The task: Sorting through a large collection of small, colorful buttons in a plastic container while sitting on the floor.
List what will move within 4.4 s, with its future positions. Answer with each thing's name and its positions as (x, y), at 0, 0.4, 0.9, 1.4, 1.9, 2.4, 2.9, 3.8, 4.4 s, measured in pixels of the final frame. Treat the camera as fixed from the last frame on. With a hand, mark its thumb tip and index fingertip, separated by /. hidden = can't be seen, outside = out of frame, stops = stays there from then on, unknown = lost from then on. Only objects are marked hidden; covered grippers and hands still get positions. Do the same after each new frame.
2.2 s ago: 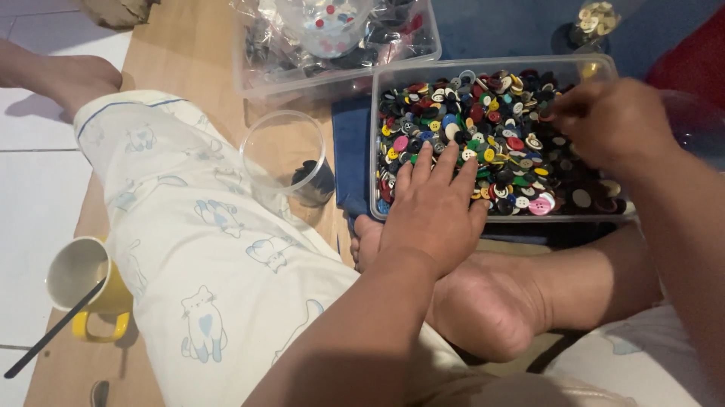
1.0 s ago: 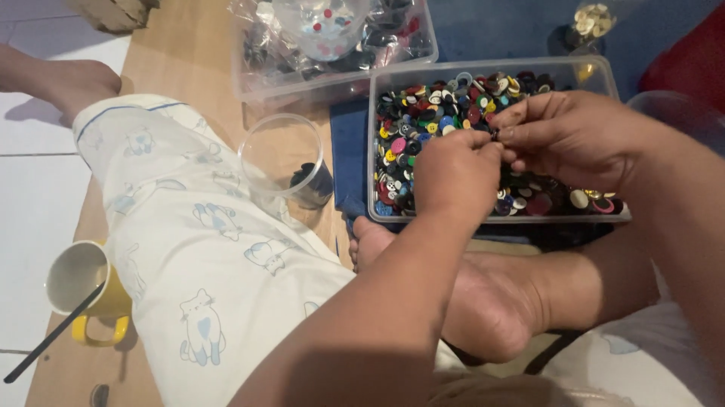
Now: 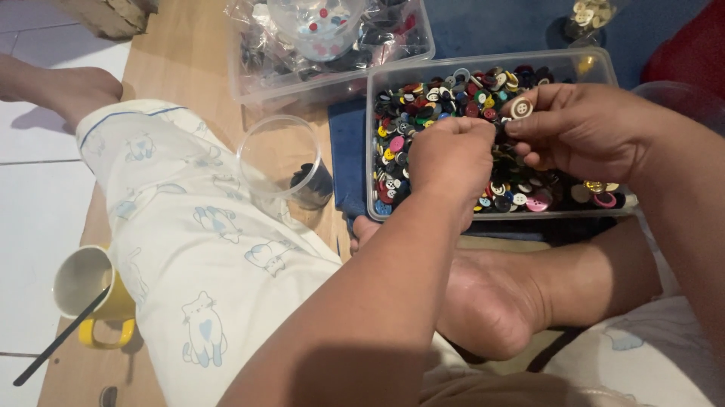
white button with gold rim: (521, 109) (504, 122) (483, 138) stops
left hand: (483, 135)/(492, 135) (479, 132)/(488, 140) (428, 119)/(435, 90) (319, 147)/(324, 148) (367, 135)/(359, 123) (455, 202)/(451, 178) (453, 207)/(448, 179) (478, 129)/(479, 129) (344, 116)/(342, 120)
right hand: (518, 126)/(517, 117) (532, 97)/(497, 112) (585, 112)/(570, 99) (558, 120)/(548, 105) (488, 144)/(467, 127) (544, 133)/(524, 114) (550, 124)/(544, 110) (492, 126)/(475, 121) (560, 109)/(552, 94)

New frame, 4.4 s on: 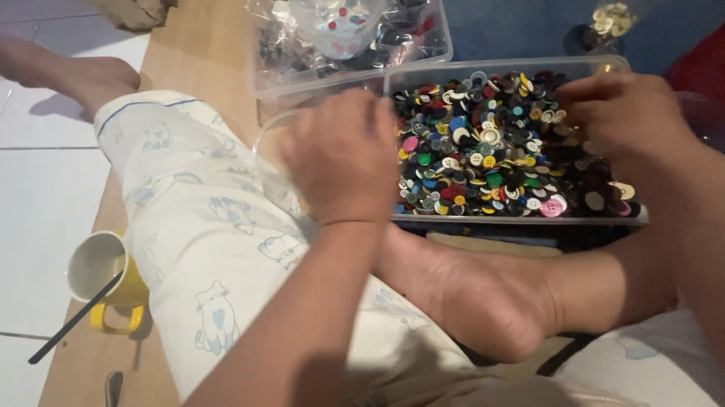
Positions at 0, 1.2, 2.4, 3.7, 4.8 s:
left hand: (361, 108)/(359, 112) (455, 171)/(452, 162) (518, 130)/(522, 147) (482, 168)/(466, 165) (462, 186)/(462, 161)
right hand: (577, 110)/(569, 94) (538, 133)/(543, 128) (568, 89)/(532, 110) (664, 111)/(668, 94) (543, 146)/(529, 130)

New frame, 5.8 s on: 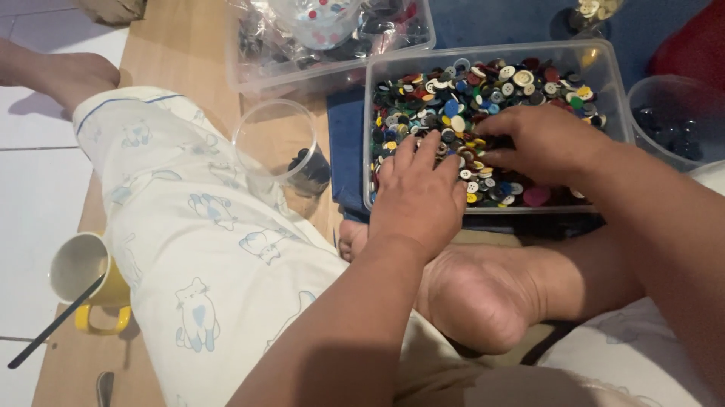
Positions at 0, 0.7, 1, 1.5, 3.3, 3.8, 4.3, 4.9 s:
left hand: (461, 185)/(454, 164) (460, 187)/(454, 166) (461, 186)/(455, 165) (462, 185)/(453, 163) (486, 189)/(469, 155) (481, 189)/(463, 151) (481, 187)/(461, 150) (475, 159)/(460, 139)
right hand: (500, 159)/(487, 135) (565, 89)/(553, 77) (548, 112)/(541, 93) (505, 134)/(516, 120) unknown

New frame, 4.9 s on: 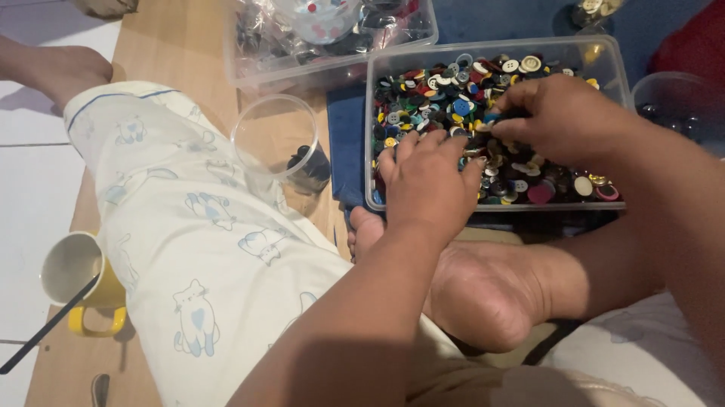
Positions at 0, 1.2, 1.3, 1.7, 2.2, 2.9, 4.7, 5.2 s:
small bunch of mixed buttons: hidden (499, 137) (503, 131) (508, 108) (518, 88) (509, 96) hidden hidden
left hand: (478, 159)/(462, 139) (475, 135)/(480, 137) (474, 131)/(480, 135) (482, 111)/(481, 101) (503, 106)/(505, 99) (486, 110)/(481, 116) (452, 168)/(452, 140) (446, 180)/(449, 152)
right hand: (501, 134)/(499, 126) (511, 110)/(489, 116) (524, 102)/(496, 112) (542, 98)/(507, 78) (546, 91)/(503, 64) (526, 101)/(495, 63) unknown

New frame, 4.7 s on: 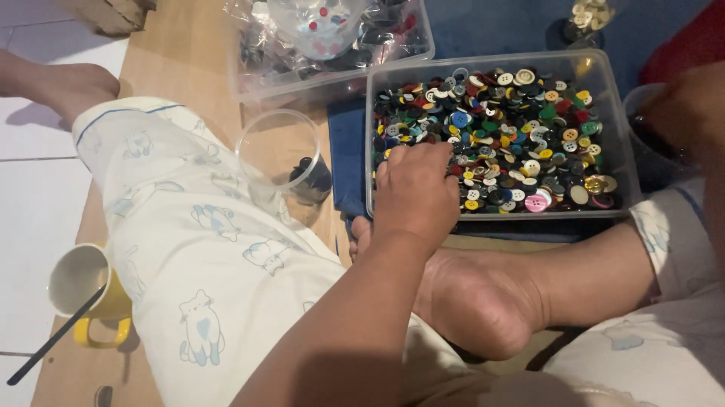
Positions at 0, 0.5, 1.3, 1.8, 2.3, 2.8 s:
left hand: (447, 181)/(447, 152) (442, 192)/(445, 165) (443, 191)/(445, 174) stops

